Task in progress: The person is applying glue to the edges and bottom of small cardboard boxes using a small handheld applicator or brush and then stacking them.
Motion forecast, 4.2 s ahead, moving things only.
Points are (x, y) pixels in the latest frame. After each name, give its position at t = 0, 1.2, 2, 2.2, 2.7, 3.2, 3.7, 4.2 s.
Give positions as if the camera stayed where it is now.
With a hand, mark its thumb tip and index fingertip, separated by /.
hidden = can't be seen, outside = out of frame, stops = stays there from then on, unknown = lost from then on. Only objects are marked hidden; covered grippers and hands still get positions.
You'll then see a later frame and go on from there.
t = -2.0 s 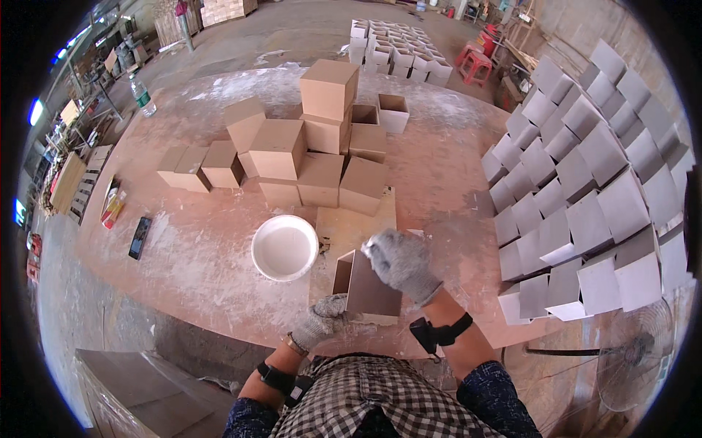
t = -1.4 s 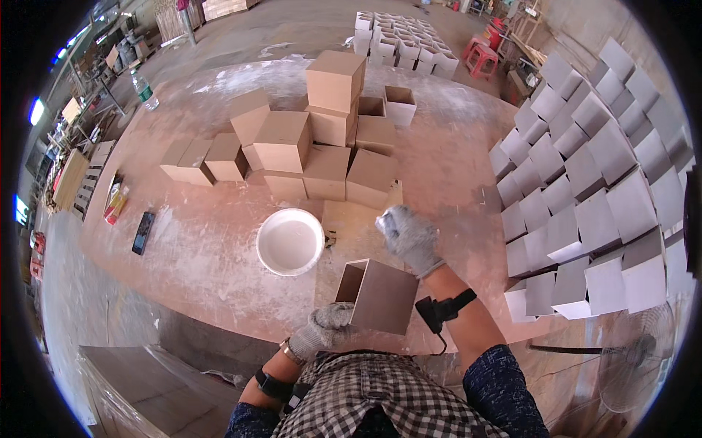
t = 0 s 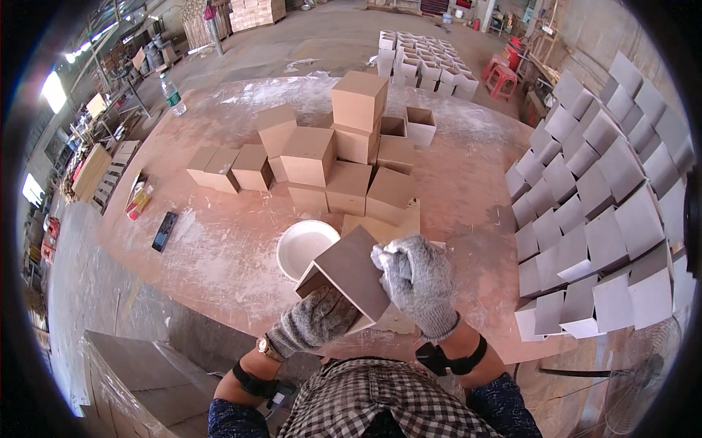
small open-top cardboard box: (347, 276) (388, 297) (391, 284) stops
gray and pink cloth applicator: (383, 261) (452, 332) (412, 281) (409, 287) (412, 299) (412, 307) (398, 309) (401, 295)
left hand: (333, 323)/(354, 310) (386, 280)/(391, 279) (382, 313)/(385, 303) (384, 313)/(387, 304) (385, 311)/(389, 306) (385, 313)/(388, 306) stops
right hand: (388, 255)/(395, 252) (456, 303)/(455, 303) (410, 268)/(418, 267) (407, 275)/(415, 273) (413, 288)/(421, 284) (411, 294)/(418, 293) (399, 298)/(408, 295) (401, 284)/(411, 282)

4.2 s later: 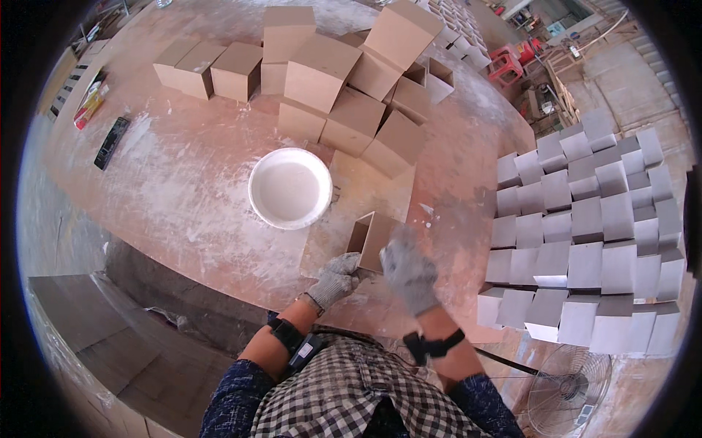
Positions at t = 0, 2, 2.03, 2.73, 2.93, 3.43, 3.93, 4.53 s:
gray and pink cloth applicator: (387, 257) (371, 234) (366, 252) (377, 231) (370, 227) (413, 306) (421, 302) (435, 277)
left hand: (367, 275)/(369, 267) (370, 277)/(374, 265) (369, 278)/(373, 265) (371, 276)/(377, 263) (369, 276)/(374, 264) (370, 278)/(375, 265) (370, 276)/(370, 261) (344, 303)/(365, 295)
right hand: (390, 246)/(400, 246) (371, 231)/(381, 230) (364, 246)/(375, 245) (374, 220)/(381, 220) (369, 222)/(380, 223) (418, 281)/(415, 283) (442, 279)/(437, 273) (451, 249)/(451, 248)

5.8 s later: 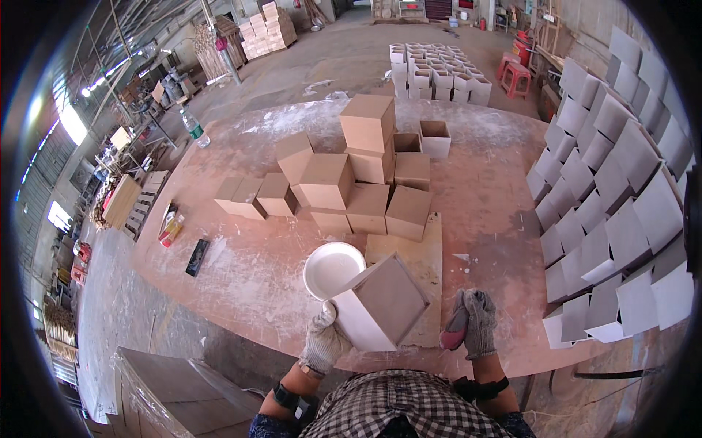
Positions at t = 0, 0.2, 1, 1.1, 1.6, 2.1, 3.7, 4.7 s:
small open-top cardboard box: (380, 303) (378, 303) (399, 294) (405, 295) (402, 297) (409, 296) (591, 43) (592, 59)
gray and pink cloth applicator: (456, 323) (454, 323) (460, 337) (458, 335) (432, 287) (454, 352) hidden hidden
left hand: (327, 305)/(349, 289) (322, 306)/(345, 292) (398, 328)/(399, 322) (396, 328)/(403, 315) (383, 325)/(392, 312) (393, 326)/(400, 314) (588, 43)/(586, 38) (597, 56)/(598, 49)
right hand: (468, 296)/(468, 296) (467, 296)/(468, 295) (465, 309)/(468, 310) (460, 308)/(464, 309) (431, 284)/(437, 285) (440, 343)/(441, 342) (576, 368)/(574, 374) (591, 336)/(589, 342)

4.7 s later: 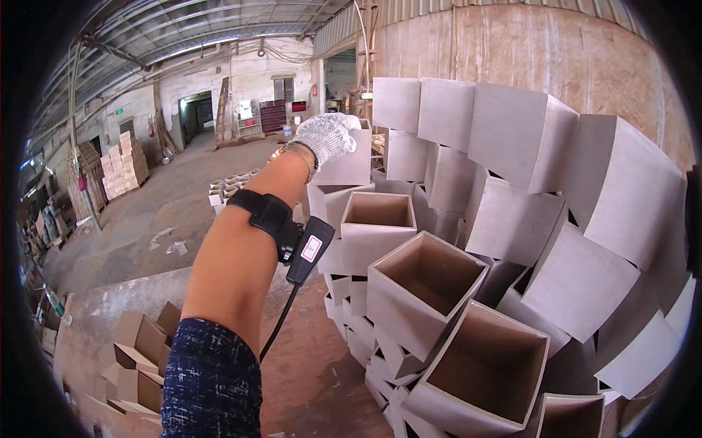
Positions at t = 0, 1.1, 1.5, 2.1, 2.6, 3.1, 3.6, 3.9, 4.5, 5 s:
small brown cardboard box: (139, 392) (139, 392) (139, 392) (139, 392) (139, 392) (147, 385) outside outside hidden outside
left hand: (349, 148)/(355, 133) outside outside outside outside/(147, 430) (157, 398)/(154, 386) outside unknown

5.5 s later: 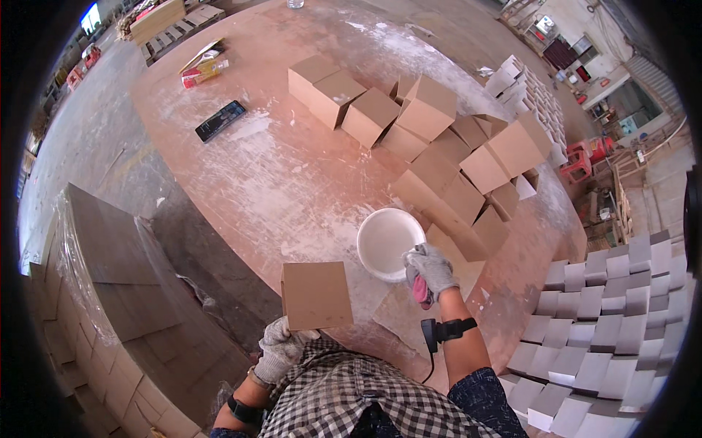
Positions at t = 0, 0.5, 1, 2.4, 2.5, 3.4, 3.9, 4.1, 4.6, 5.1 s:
gray and pink cloth applicator: (419, 280) (422, 284) (437, 334) (454, 336) (453, 344) (449, 334) (446, 345) (442, 359) (438, 336) (442, 342)
small brown cardboard box: (316, 296) (315, 299) (376, 327) (432, 340) (432, 341) (433, 341) (426, 345) (429, 339) (421, 341) (423, 345)
left hand: (311, 331)/(308, 326) (306, 330)/(304, 315) (341, 323)/(353, 307) (407, 323)/(411, 318) (406, 324)/(410, 318) (409, 322)/(413, 320) (409, 324)/(414, 321) (405, 322)/(409, 320) (406, 318)/(413, 318) (414, 321)/(419, 323)
right hand: (411, 258)/(412, 255) (420, 256)/(414, 256) (442, 314)/(438, 309) (458, 321)/(460, 321) (454, 328)/(456, 328) (451, 320)/(455, 321) (443, 331)/(444, 325) (438, 351)/(438, 346) (439, 326)/(442, 321) (446, 321)/(447, 321)

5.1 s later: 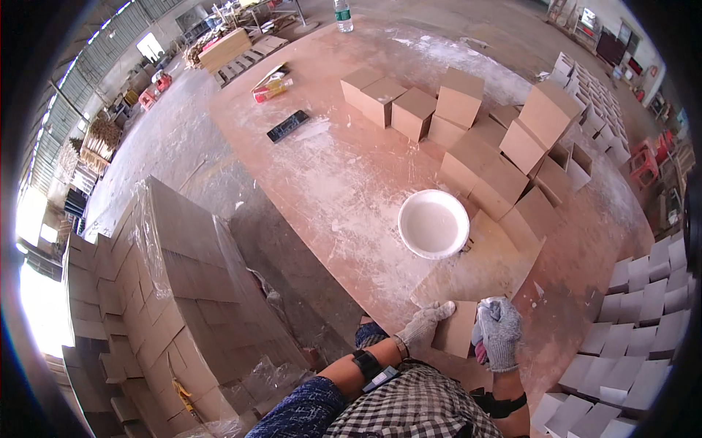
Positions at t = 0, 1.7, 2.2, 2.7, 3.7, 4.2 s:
gray and pink cloth applicator: (482, 331) (483, 344) (490, 346) (470, 350) (487, 349) (500, 363)
left hand: (453, 303)/(460, 308) (450, 294)/(458, 298) (450, 296)/(457, 300) (448, 294)/(458, 299) (443, 298)/(452, 302) (435, 300)/(447, 302)
right hand: (487, 308)/(488, 308) (481, 347)/(483, 344) (491, 346)/(495, 342) (462, 351)/(467, 343) (487, 350)/(491, 346) (510, 340)/(512, 336)

